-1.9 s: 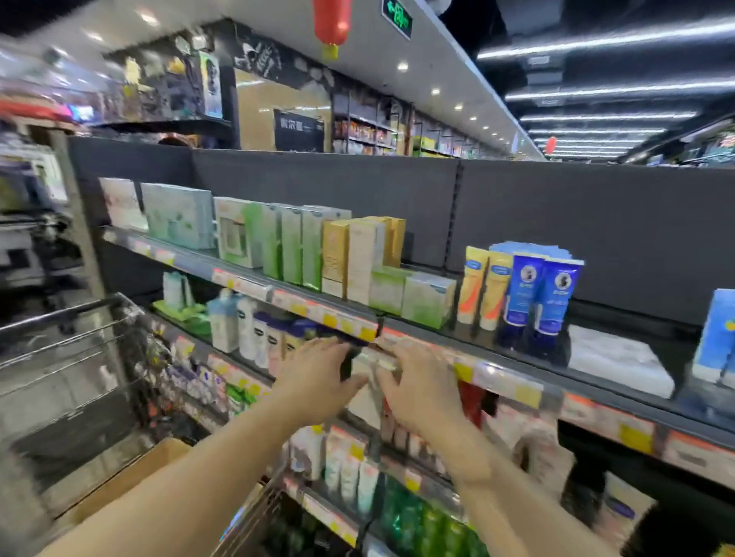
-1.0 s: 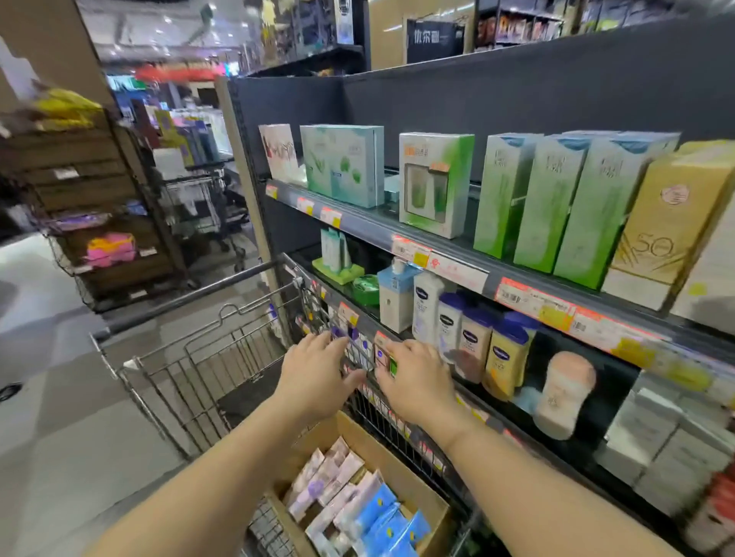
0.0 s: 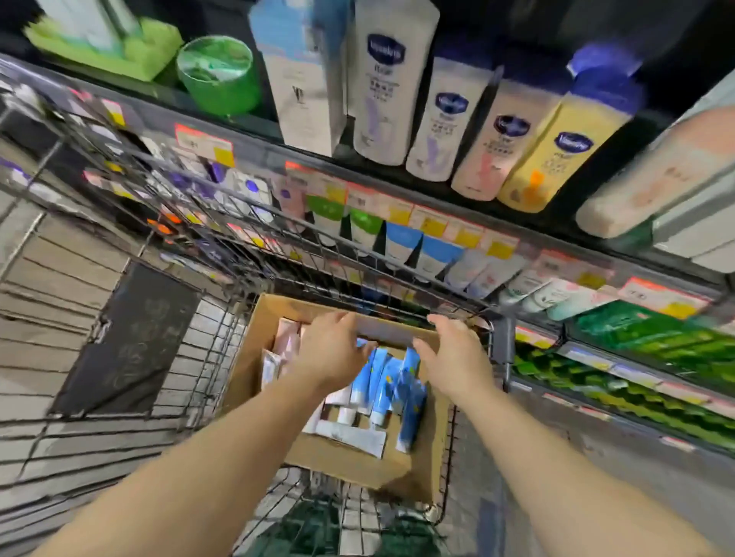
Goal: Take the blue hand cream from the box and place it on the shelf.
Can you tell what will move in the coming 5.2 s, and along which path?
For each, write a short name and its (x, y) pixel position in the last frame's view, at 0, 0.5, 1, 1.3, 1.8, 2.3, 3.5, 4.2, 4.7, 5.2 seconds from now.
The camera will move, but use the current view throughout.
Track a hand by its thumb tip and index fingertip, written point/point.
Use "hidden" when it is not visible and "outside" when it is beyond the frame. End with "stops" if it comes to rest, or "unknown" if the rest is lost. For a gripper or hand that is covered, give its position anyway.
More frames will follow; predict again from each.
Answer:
light blue hand cream tube: (405, 377) (405, 377) (413, 361) (405, 366) (420, 347) (421, 352) outside hidden hidden hidden
left hand: (372, 340)/(358, 320) (387, 376)/(376, 357) (410, 360)/(403, 365) (411, 362)/(404, 367) (401, 409)/(389, 395) (414, 421)/(403, 407) outside unknown
right hand: (416, 337)/(427, 316) (412, 367)/(416, 344) (423, 357)/(423, 333) (417, 364)/(422, 336) (411, 365)/(425, 362) (412, 370)/(424, 364) outside unknown

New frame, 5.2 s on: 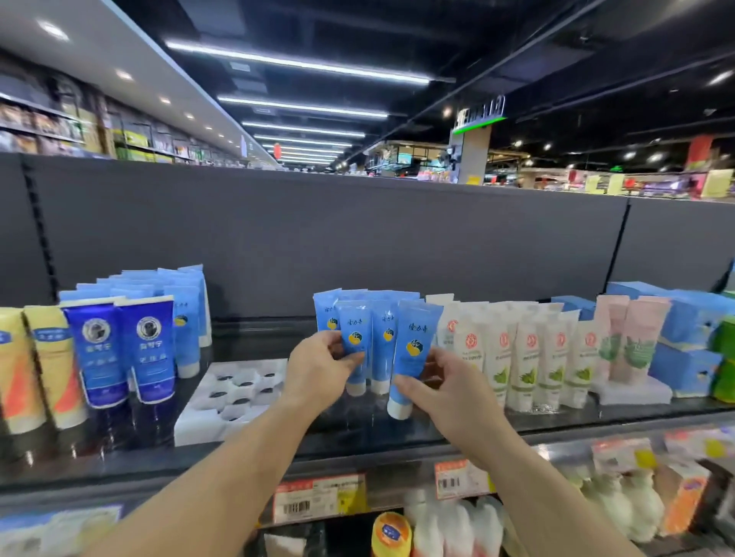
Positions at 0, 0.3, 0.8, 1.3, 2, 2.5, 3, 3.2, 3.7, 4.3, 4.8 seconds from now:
light blue hand cream tube: (411, 356) (409, 354) (410, 358) (409, 360) (392, 351) (317, 323) (328, 333) (329, 341) stops
left hand: (360, 352)/(356, 342) (365, 350)/(351, 340) (362, 346)/(345, 342) (369, 348)/(352, 341) (343, 355)/(334, 339) (332, 353)/(320, 342) (342, 364)/(321, 357) (343, 368)/(327, 365) (343, 372)/(327, 362) (302, 390)/(281, 365) outside
right hand: (395, 373)/(399, 361) (390, 371)/(397, 358) (391, 376)/(398, 361) (389, 380)/(400, 363) (375, 371)/(382, 353) (352, 369)/(354, 360) (365, 396)/(360, 385) (365, 397)/(360, 388) (365, 397)/(360, 386) (319, 405)/(313, 395) outside

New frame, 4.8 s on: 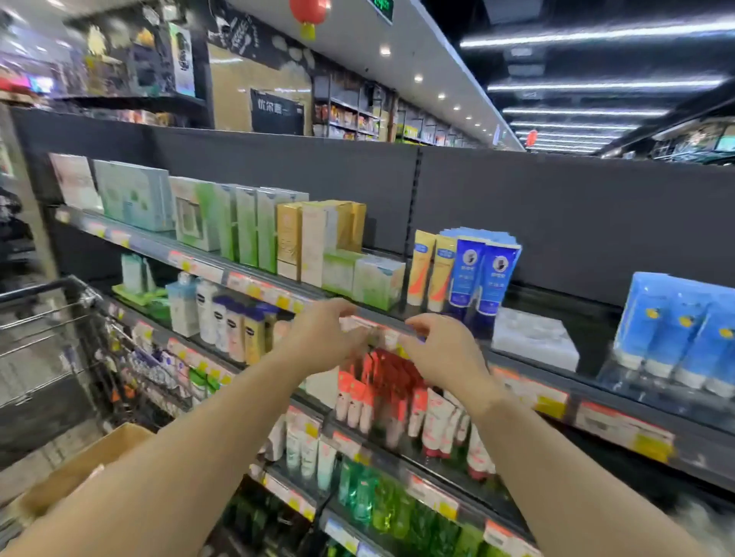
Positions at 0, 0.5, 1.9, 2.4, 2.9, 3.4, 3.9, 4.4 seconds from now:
light blue hand cream tube: hidden hidden (160, 544) (160, 544) (160, 544) (159, 533) (176, 534) (177, 519)
left hand: (371, 325)/(355, 305) (88, 365)/(85, 332) (134, 414)/(146, 400) (145, 502)/(154, 491) (163, 515)/(154, 517) (150, 496)/(151, 495) (150, 509)/(145, 509) (142, 501)/(146, 490)
right hand: (400, 331)/(403, 320) (100, 351)/(130, 332) (155, 409)/(175, 403) (159, 474)/(179, 466) (162, 496)/(183, 478) (142, 506)/(167, 490) (153, 504)/(162, 503) (151, 489)/(161, 492)

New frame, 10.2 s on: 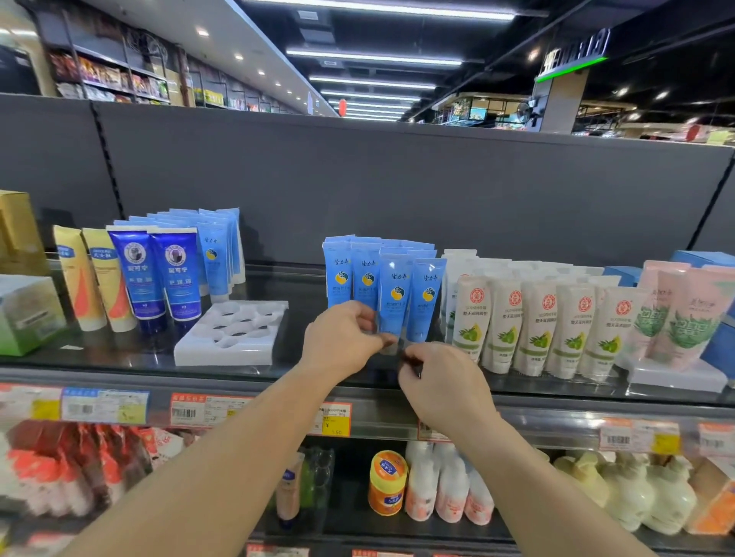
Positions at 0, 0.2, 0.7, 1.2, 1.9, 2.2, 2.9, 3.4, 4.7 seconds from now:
left hand: (393, 336)/(374, 314) (375, 330)/(353, 309) (88, 396)/(85, 366) unknown
right hand: (400, 357)/(396, 355) (372, 354)/(372, 354) (122, 393)/(133, 386) outside outside outside outside outside outside

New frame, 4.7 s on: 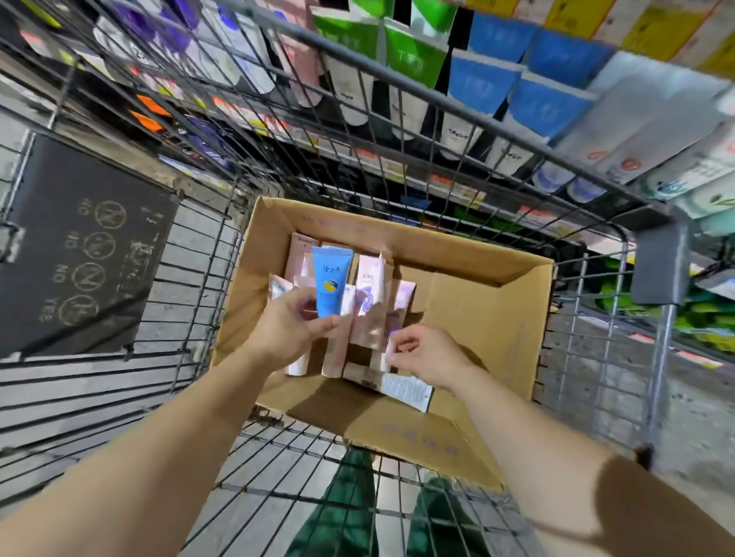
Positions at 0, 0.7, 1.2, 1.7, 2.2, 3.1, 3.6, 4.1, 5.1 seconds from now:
light blue hand cream tube: (331, 284) (320, 298) (327, 273) (434, 102) hidden hidden hidden hidden hidden
light blue hand cream tube: (390, 386) (402, 398) (422, 372) (666, 241) hidden hidden hidden hidden hidden
left hand: (340, 319)/(337, 306) (334, 331)/(329, 317) (345, 315)/(339, 303) (468, 205)/(453, 170) unknown
right hand: (386, 358)/(389, 343) (407, 396)/(384, 374) (408, 371)/(399, 352) (665, 219)/(660, 215) unknown

